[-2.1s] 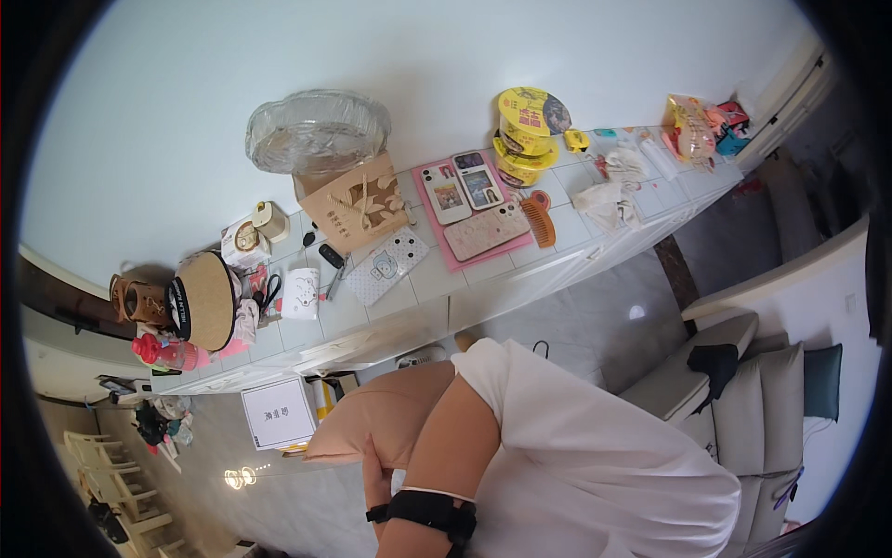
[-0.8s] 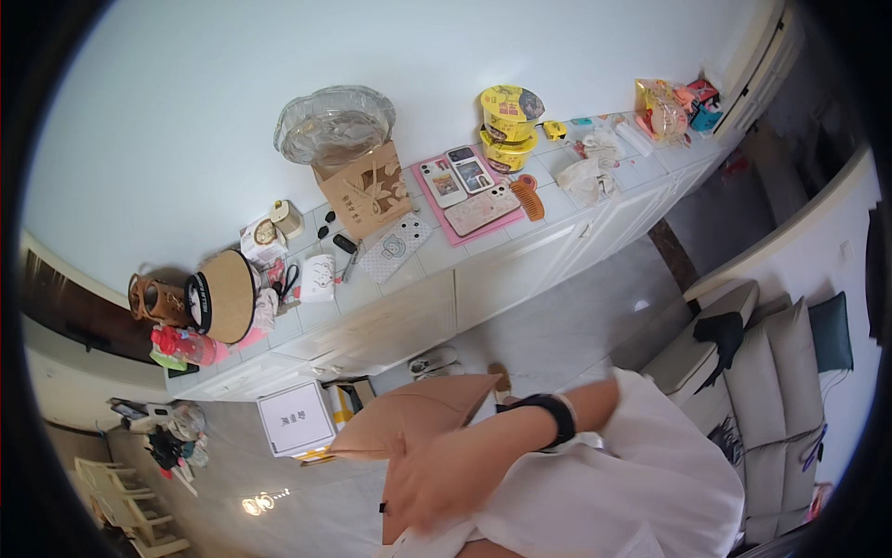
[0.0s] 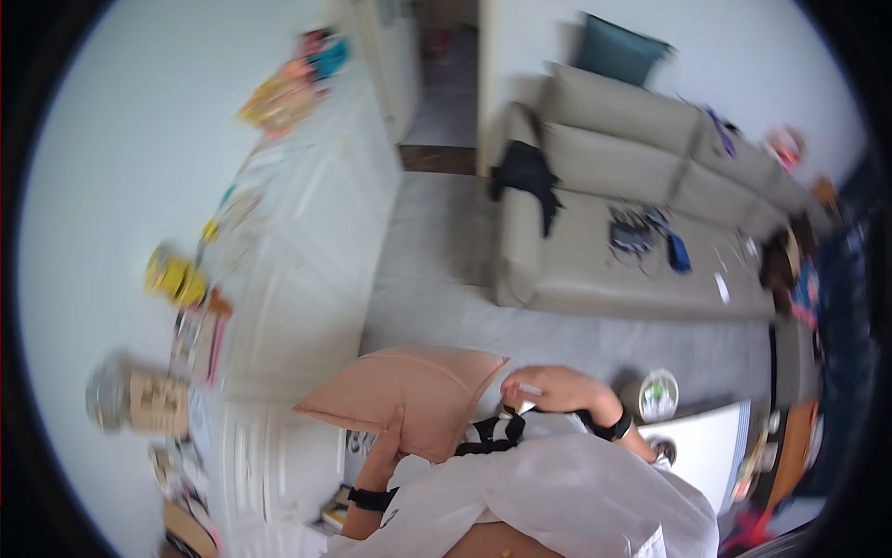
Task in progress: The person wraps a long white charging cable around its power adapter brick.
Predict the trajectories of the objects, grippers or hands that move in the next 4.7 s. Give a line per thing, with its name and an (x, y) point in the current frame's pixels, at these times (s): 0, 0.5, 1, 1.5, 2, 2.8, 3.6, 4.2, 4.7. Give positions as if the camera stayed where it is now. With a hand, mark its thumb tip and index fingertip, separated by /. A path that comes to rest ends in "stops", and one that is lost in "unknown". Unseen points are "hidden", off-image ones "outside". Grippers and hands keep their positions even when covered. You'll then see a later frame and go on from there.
pink square cushion: (407, 396) (576, 297) (653, 256) (727, 287) (777, 288) (808, 305) (803, 269) (796, 246) (803, 218)
left hand: (399, 410)/(411, 409) (557, 277)/(548, 295) (650, 250)/(637, 265) (755, 278)/(747, 286) (757, 258)/(750, 260) (784, 263)/(777, 278) (780, 259)/(783, 267) (782, 243)/(780, 245) (811, 226)/(812, 225)
right hand: (518, 394)/(509, 390) (779, 299)/(781, 294) (782, 241)/(787, 233) (721, 359)/(709, 359) (790, 354)/(784, 348) (819, 330)/(815, 338) (820, 278)/(823, 287) (809, 252)/(811, 258) (804, 230)/(803, 216)

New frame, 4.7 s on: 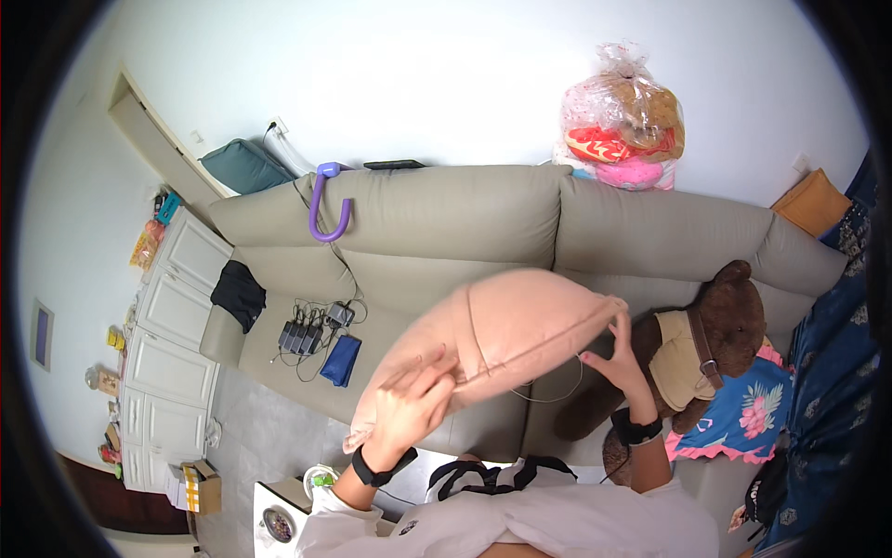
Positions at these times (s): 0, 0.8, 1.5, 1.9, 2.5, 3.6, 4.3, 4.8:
pink square cushion: (495, 342) (541, 372) (545, 418) (472, 418) (478, 421) (486, 426) (502, 406) (448, 413)
white power adapter with cable: (569, 344) (569, 344) (569, 344) (569, 344) (572, 343) (548, 331) (407, 353) (420, 396)
left hand: (448, 388)/(448, 384) (489, 382)/(497, 379) (495, 461)/(495, 452) (441, 465)/(436, 461) (437, 380)/(425, 373) (394, 316)/(393, 330) (233, 154)/(274, 126) unknown
right hand: (583, 355)/(609, 306) (628, 379)/(642, 359) (593, 378)/(588, 379) (518, 427)/(521, 422) (491, 459)/(499, 459) (488, 462)/(491, 458) (531, 388)/(535, 375) (394, 430)/(384, 390)

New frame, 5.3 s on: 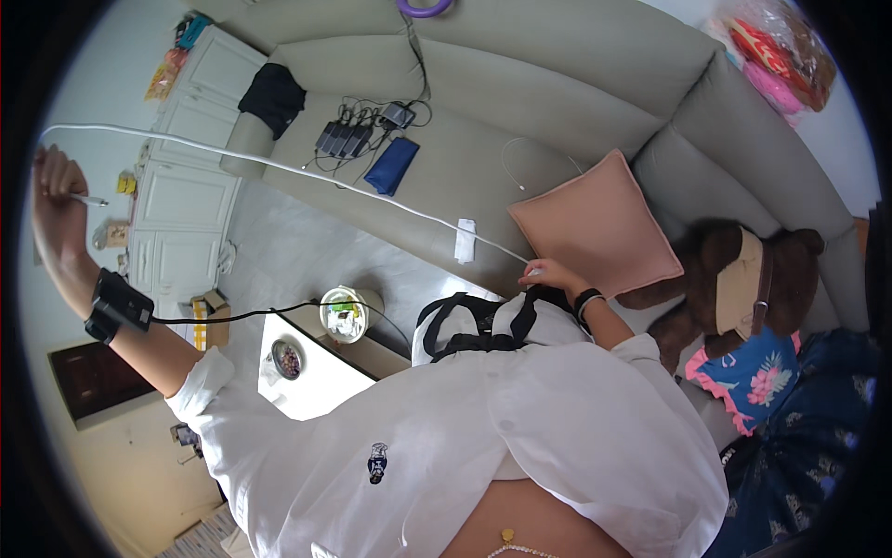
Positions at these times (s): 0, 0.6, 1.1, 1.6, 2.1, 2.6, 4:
white power adapter with cable: (534, 271) (611, 219) (632, 226) (656, 246) (632, 206) (634, 206) (350, 77)
right hand: (522, 285)/(525, 283) (618, 232)/(624, 201) (647, 244)/(657, 186) (662, 248)/(662, 213) (647, 217)/(648, 187) (654, 220)/(658, 192) (523, 201)/(498, 210)

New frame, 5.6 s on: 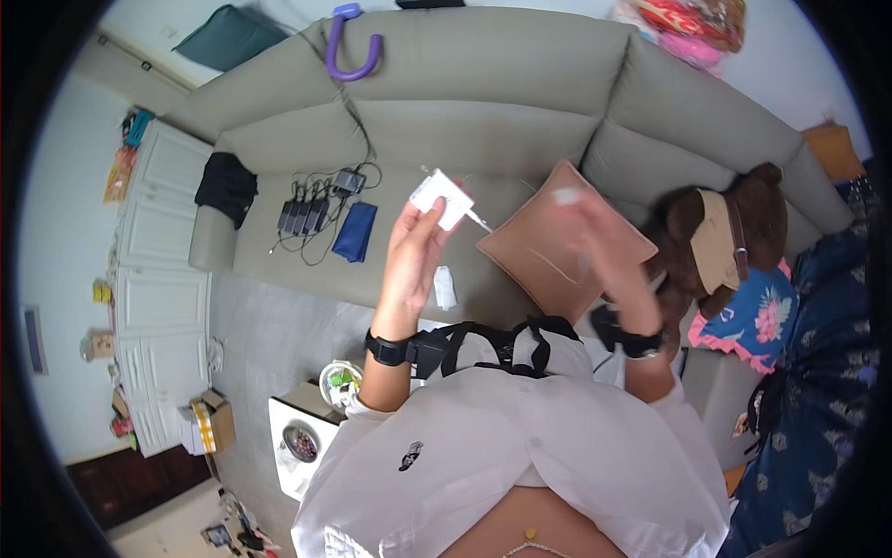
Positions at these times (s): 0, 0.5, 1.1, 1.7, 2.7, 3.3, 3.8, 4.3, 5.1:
white power adapter with cable: (442, 199) (501, 196) (495, 199) (496, 195) (423, 179) (468, 194) (458, 199) (479, 217) (529, 263)
left hand: (434, 200)/(446, 181) (505, 204)/(511, 183) (505, 197)/(504, 184) (517, 205)/(498, 179) (434, 165)/(435, 158) (464, 179)/(480, 170) (468, 188)/(468, 180) (488, 208)/(482, 208) (536, 245)/(529, 242)
right hand: (592, 219)/(581, 216) (521, 213)/(516, 239) (522, 219)/(526, 246) (520, 222)/(520, 226) (532, 271)/(534, 269) (503, 274)/(502, 276) (531, 258)/(537, 268) (565, 234)/(560, 238) (530, 241)/(511, 226)

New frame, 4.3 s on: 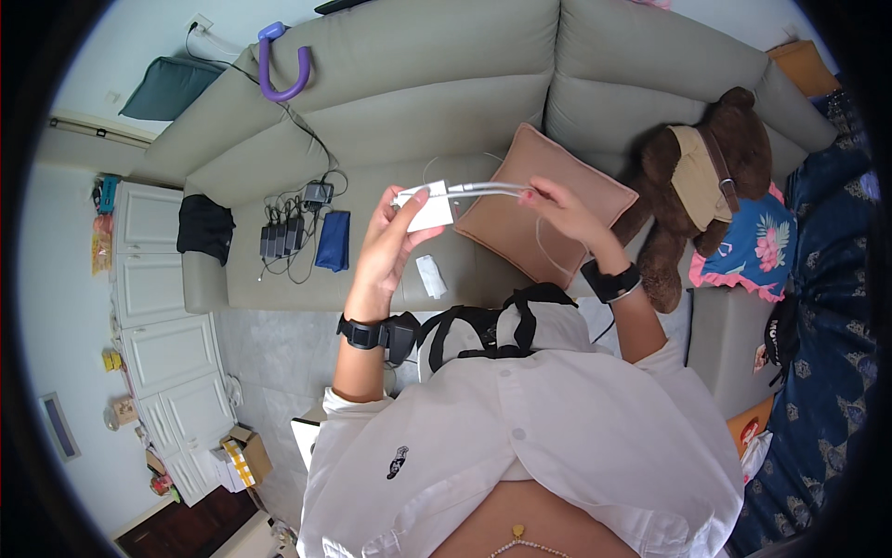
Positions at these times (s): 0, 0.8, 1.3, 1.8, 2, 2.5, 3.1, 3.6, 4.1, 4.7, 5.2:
white power adapter with cable: (425, 206) (487, 241) (465, 239) (405, 204) (382, 190) (348, 162) (427, 177) (502, 256) (464, 220) (422, 189) (479, 259)
left hand: (428, 196)/(424, 197) (484, 222)/(479, 221) (465, 226)/(457, 225) (396, 193)/(399, 193) (366, 183)/(376, 177) (337, 155)/(341, 156) (416, 166)/(418, 152) (473, 217)/(498, 230) (454, 210)/(460, 203) (401, 184)/(406, 180) (440, 223)/(478, 240)
right hand: (522, 201)/(518, 207) (485, 217)/(465, 207) (505, 172)/(474, 194) (504, 204)/(496, 215) (499, 235)/(494, 232) (500, 230)/(467, 226) (475, 184)/(463, 193) (516, 7)/(503, 13) (530, 120)/(524, 126) (452, 291)/(456, 288) (483, 119)/(468, 133)

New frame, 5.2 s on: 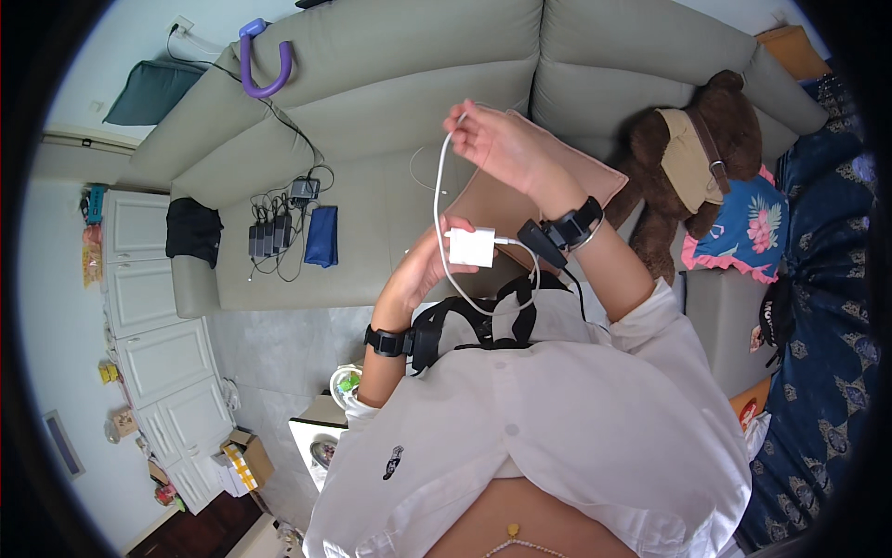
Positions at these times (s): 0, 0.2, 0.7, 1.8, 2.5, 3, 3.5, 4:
white power adapter with cable: (471, 247) (472, 247) (432, 209) (440, 231) (407, 197) (415, 187) (414, 189) (425, 199)
left hand: (430, 212)/(470, 228) (439, 216)/(471, 227) (403, 196)/(427, 194) (448, 225)/(444, 206) (422, 189)/(407, 166) (423, 184)/(409, 167) (422, 183)/(411, 171) (433, 198)/(424, 175)
right hand: (471, 104)/(457, 119) (502, 107)/(488, 113) (478, 232)/(485, 226) (483, 173)/(484, 144) (437, 214)/(437, 205) (436, 221)/(437, 214) (458, 236)/(468, 233) (461, 208)/(464, 202)

